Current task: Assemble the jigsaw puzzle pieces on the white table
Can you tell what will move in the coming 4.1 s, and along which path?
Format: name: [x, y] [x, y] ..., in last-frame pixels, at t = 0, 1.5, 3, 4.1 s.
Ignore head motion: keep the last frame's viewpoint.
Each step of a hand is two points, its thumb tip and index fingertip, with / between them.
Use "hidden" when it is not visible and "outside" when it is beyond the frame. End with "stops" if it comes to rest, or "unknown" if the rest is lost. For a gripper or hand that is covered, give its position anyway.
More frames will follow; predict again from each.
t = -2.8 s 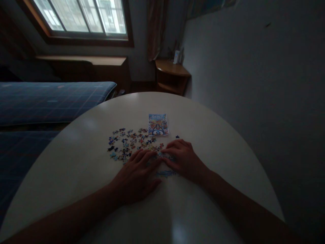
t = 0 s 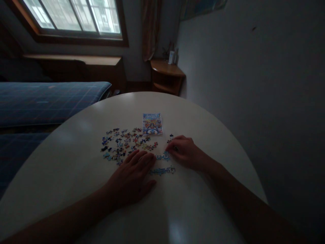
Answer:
right hand: [170, 151]/[166, 151] [170, 156]/[168, 153] [167, 148]/[160, 149] [167, 161]/[165, 157]

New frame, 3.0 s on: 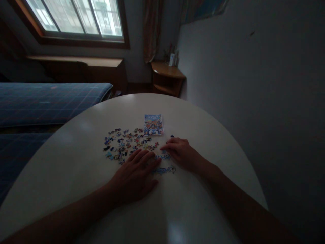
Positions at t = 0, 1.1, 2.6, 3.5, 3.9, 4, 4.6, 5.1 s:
left hand: [155, 180]/[162, 161] [154, 180]/[162, 162] [147, 171]/[152, 160] [141, 166]/[149, 158] [138, 165]/[144, 156] [137, 166]/[143, 157] [142, 165]/[142, 163] [142, 164]/[142, 162]
right hand: [167, 149]/[161, 150] [167, 161]/[165, 157] [178, 155]/[174, 146] [168, 162]/[163, 154] [167, 164]/[161, 160] [166, 165]/[160, 159] [166, 167]/[161, 159] [165, 170]/[159, 161]

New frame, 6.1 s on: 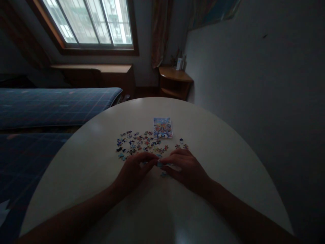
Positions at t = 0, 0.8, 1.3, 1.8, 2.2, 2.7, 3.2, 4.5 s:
right hand: [162, 168]/[160, 162] [166, 165]/[162, 160] [166, 166]/[164, 161] [166, 166]/[164, 161] [165, 166]/[163, 161] [170, 164]/[165, 161] stops

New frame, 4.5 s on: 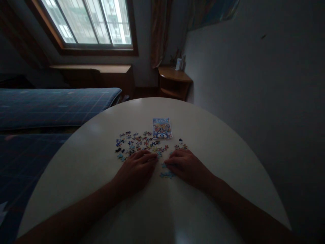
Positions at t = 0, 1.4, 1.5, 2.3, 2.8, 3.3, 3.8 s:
right hand: [167, 166]/[164, 165] [163, 169]/[160, 160] [165, 168]/[161, 162] [166, 171]/[161, 162] [165, 175]/[161, 160] [165, 181]/[161, 163] [165, 169]/[162, 163]

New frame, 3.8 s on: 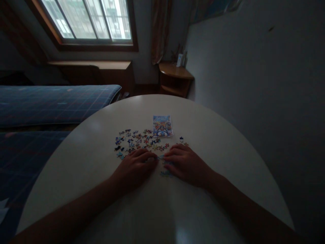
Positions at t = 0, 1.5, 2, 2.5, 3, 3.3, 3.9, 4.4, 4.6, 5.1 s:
left hand: [153, 165]/[157, 165] [155, 164]/[158, 163] [155, 164]/[157, 163] [155, 164]/[158, 163] [156, 167]/[162, 163] [156, 167]/[162, 163] [156, 168]/[164, 163] [156, 168]/[163, 164] [156, 167]/[162, 164] [150, 160]/[156, 155]
right hand: [165, 167]/[162, 161] [165, 159]/[159, 157] [167, 160]/[160, 159] [170, 169]/[168, 162] [168, 165]/[168, 162] stops

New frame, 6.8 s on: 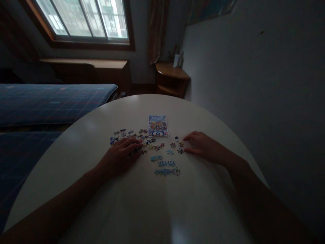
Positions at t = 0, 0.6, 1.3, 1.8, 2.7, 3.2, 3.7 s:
left hand: [139, 153]/[143, 147] [139, 151]/[141, 147] [132, 144]/[133, 137] [127, 141]/[125, 130] [122, 139]/[126, 131] [116, 136]/[116, 136] [125, 142]/[126, 142]
right hand: [185, 149]/[183, 143] [184, 148]/[181, 143] [182, 141]/[178, 140] [180, 140]/[178, 140] [167, 141]/[168, 131] [175, 141]/[171, 137] [181, 139]/[177, 139]

